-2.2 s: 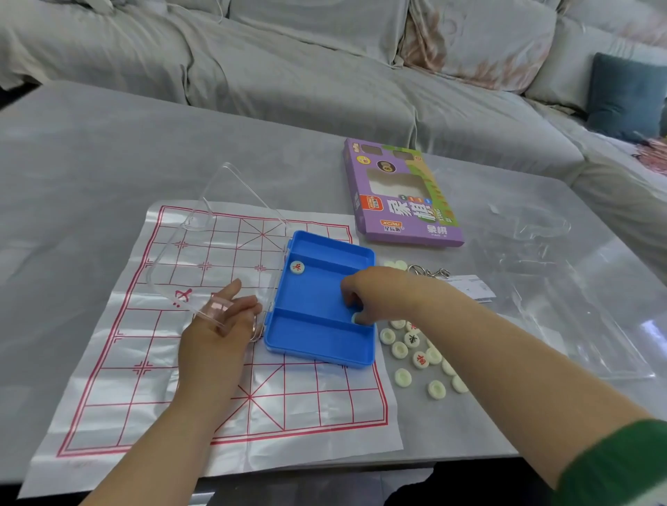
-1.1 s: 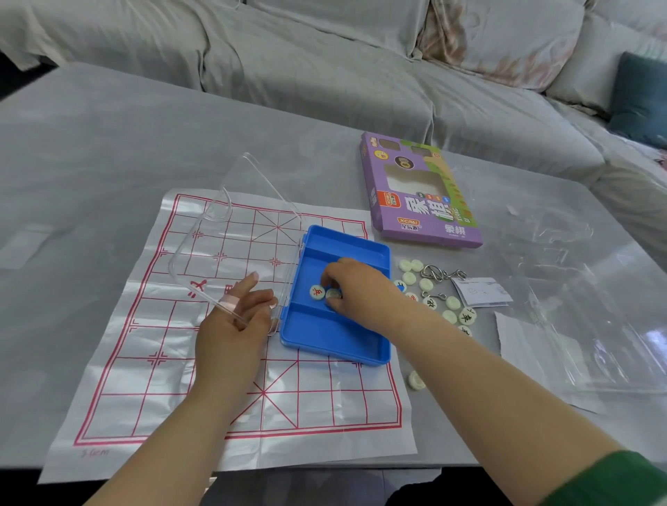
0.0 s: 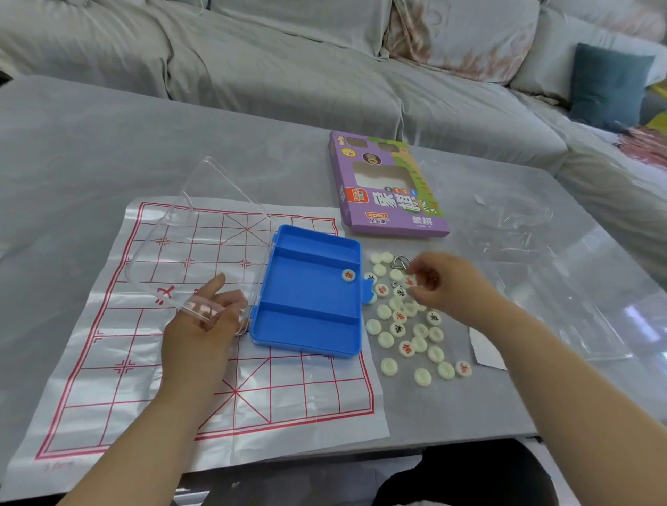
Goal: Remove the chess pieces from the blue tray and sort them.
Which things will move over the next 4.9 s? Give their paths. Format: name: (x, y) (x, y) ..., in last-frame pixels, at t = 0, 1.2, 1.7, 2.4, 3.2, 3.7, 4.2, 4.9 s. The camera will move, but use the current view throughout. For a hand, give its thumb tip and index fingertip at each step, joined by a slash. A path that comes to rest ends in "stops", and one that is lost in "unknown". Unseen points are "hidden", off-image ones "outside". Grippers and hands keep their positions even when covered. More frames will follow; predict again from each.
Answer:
blue tray with clear lid: (310, 291) (309, 292) (311, 294) (320, 293) (294, 221) (292, 165) (300, 163) (300, 163)
red-marked chess piece: (348, 275) hidden hidden (454, 335) stops
left hand: (237, 298)/(226, 265) (235, 297)/(228, 267) (237, 298)/(229, 265) (251, 288)/(241, 256) (220, 236)/(200, 208) (243, 173)/(226, 157) (254, 171)/(254, 178) (304, 252)/(300, 232)
right hand: (407, 288)/(402, 274) (345, 271)/(336, 265) (354, 279)/(344, 270) (458, 319)/(450, 312) (378, 292)/(382, 261) (372, 297)/(370, 274) (374, 282)/(371, 292) (385, 298)/(375, 260)

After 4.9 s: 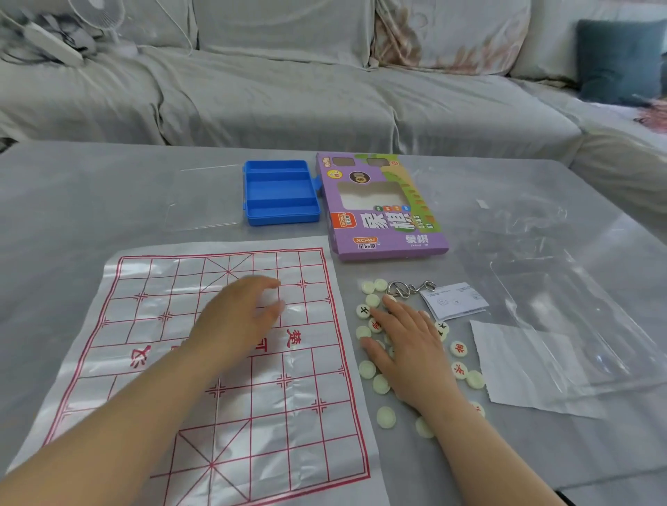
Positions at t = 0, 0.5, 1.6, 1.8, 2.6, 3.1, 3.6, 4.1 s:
black-marked chess piece: (425, 427) (425, 427) (426, 416) (424, 429) (419, 425) (417, 432) (410, 430) (402, 434)
black-marked chess piece: (386, 417) (386, 417) hidden hidden (387, 447) (386, 434) (391, 429) (383, 435)
red-marked chess piece: (479, 472) (479, 472) (479, 472) (479, 472) (479, 472) (490, 483) (477, 466) (441, 453)
left hand: (282, 294)/(279, 271) (292, 432)/(284, 323) (404, 493)/(390, 453) (377, 450)/(384, 424) (401, 407)/(404, 397) (418, 427)/(413, 390) (434, 423)/(430, 387) (415, 423)/(398, 413)
right hand: (371, 341)/(364, 292) (437, 355)/(428, 339) (428, 410)/(427, 434) (427, 413)/(432, 446) (421, 402)/(414, 404) (426, 444)/(413, 436) (448, 444)/(449, 435) (422, 418)/(409, 416)

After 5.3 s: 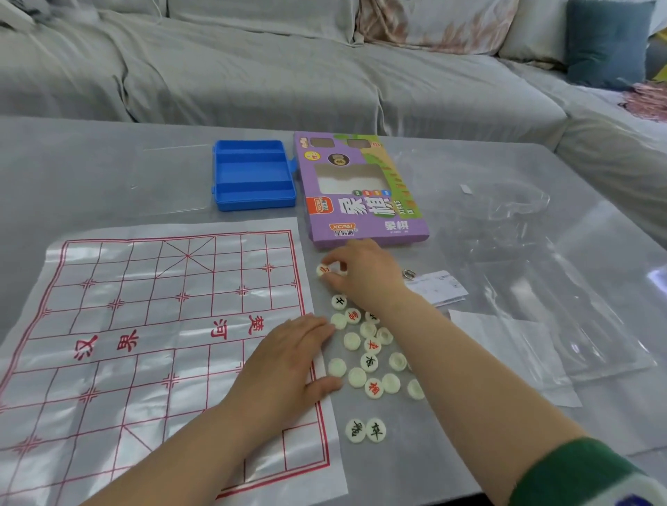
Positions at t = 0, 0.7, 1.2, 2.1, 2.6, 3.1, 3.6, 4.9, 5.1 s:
red-marked chess piece: (323, 270) (320, 273) (315, 267) (308, 259) (307, 270) stops
red-marked chess piece: (344, 276) (344, 276) (347, 274) (322, 272) stops
black-marked chess piece: (358, 274) (358, 274) (359, 270) (349, 273) (354, 268) (356, 261) (402, 400) (370, 436) (370, 436)
metal ring puzzle: hidden (381, 274) hidden hidden hidden hidden (393, 269) stops
left hand: (346, 383)/(332, 355) (340, 291)/(343, 264) (354, 262)/(355, 249) (308, 242)/(303, 245) (310, 244)/(311, 241) (334, 355)/(336, 337) (378, 465)/(375, 447) (352, 359)/(350, 313) (355, 362)/(349, 327)
right hand: (318, 262)/(319, 248) (382, 267)/(381, 260) (356, 264)/(347, 254) (346, 262)/(340, 259) (347, 264)/(339, 255) (350, 257)/(341, 245) (393, 408)/(389, 386) (452, 408)/(450, 383) (443, 397)/(438, 375)

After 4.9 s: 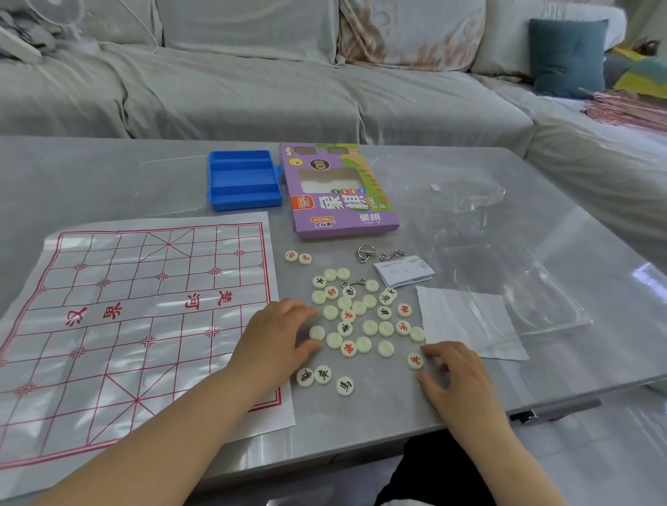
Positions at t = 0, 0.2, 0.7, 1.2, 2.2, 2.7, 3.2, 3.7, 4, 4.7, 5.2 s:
red-marked chess piece: (415, 360) (412, 357) (382, 312) (321, 254) stops
black-marked chess piece: (317, 333) (317, 331) (299, 316) (302, 328) (306, 354) stops
red-marked chess piece: (348, 348) (348, 348) (348, 348) (348, 348) (348, 348) (348, 349) (330, 271) (318, 262) stops
red-marked chess piece: (335, 340) (335, 340) (335, 340) (335, 340) (335, 340) (334, 340) (292, 302) (288, 304) (298, 316) (293, 267) (293, 267)
red-marked chess piece: (348, 315) (348, 315) (348, 315) (348, 315) (348, 315) (348, 315) (348, 315) (348, 315) (348, 315) (346, 306) (336, 253)
left hand: (328, 323)/(326, 287) (331, 326)/(327, 299) (305, 310)/(308, 298) (283, 309)/(288, 303) (318, 358)/(327, 327) (349, 333)/(350, 313) (296, 293)/(296, 289) (293, 305)/(296, 279) (304, 310)/(308, 298) (308, 253)/(311, 235) (311, 278)/(312, 273)
right hand: (416, 363)/(415, 344) (408, 355)/(405, 338) (372, 312)/(367, 301) (322, 251)/(317, 238) (342, 336)/(346, 326) (341, 352)/(344, 353) (324, 264)/(322, 254) (323, 258)/(321, 243) (350, 292)/(345, 283) (340, 299)/(338, 285) (332, 243)/(334, 234)

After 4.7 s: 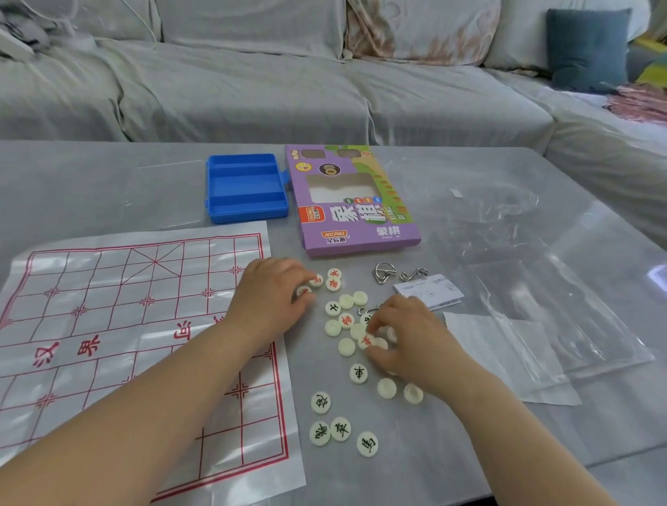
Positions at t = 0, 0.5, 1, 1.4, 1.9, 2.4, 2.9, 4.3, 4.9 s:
red-marked chess piece: (366, 340) (351, 273) stops
red-marked chess piece: (346, 320) (346, 320) (343, 318) (379, 406) (377, 433) (377, 430) (334, 274) (346, 284) (346, 284)
black-marked chess piece: (359, 372) (359, 372) (359, 372) (359, 372) (360, 376) (343, 379) (309, 377) hidden (322, 386)
black-marked chess piece: (332, 309) (332, 309) (332, 309) (332, 309) (332, 309) (332, 309) (332, 309) (341, 362) (342, 401)
black-marked chess piece: (368, 321) (368, 321) (368, 321) (368, 321) (368, 321) (368, 321) hidden (369, 402) (370, 417)
left hand: (321, 277)/(324, 254) (323, 304)/(324, 296) (343, 312)/(351, 290) (331, 344)/(333, 325) (379, 369)/(380, 337) (358, 372)/(358, 349) (315, 373)/(323, 351) (361, 368)/(347, 352) (344, 328)/(348, 303)
right hand: (359, 333)/(356, 315) (347, 262)/(348, 251) (334, 311)/(341, 299) (366, 406)/(358, 380) (399, 415)/(383, 405) (370, 436)/(366, 418) (330, 273)/(329, 260) (363, 411)/(354, 383) (353, 330)/(344, 307)

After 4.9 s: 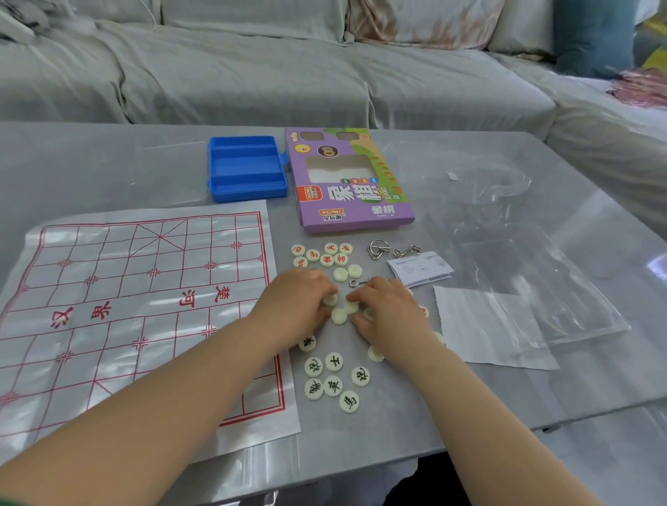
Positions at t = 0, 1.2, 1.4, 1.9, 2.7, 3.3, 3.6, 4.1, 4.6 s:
black-marked chess piece: (330, 298) (301, 305) (299, 327) (305, 346) stops
red-marked chess piece: (351, 307) (320, 282) (312, 275) stops
red-marked chess piece: (339, 315) (339, 315) (339, 315) (339, 315) (340, 306) hidden hidden hidden (325, 274)
red-marked chess piece: (341, 274) (341, 274) (341, 274) (341, 274) (341, 274) (341, 274) (341, 273) (332, 272) (308, 288)
black-marked chess piece: (354, 271) (354, 271) (354, 271) (354, 271) (354, 271) (354, 271) (355, 271) (352, 265) (342, 287)
left hand: (338, 298)/(343, 276) (313, 295)/(316, 280) (309, 318)/(314, 301) (299, 324)/(312, 309) (331, 300)/(334, 287) (340, 268)/(338, 253) (352, 273)/(344, 254) (336, 256)/(332, 253) (322, 282)/(316, 261)
right hand: (346, 299)/(339, 279) (322, 268)/(325, 280) (312, 262)/(311, 270) (326, 278)/(322, 270) (344, 292)/(340, 287) (381, 321)/(375, 310) (356, 269)/(349, 257) (350, 261)/(351, 255) (340, 274)/(337, 281)

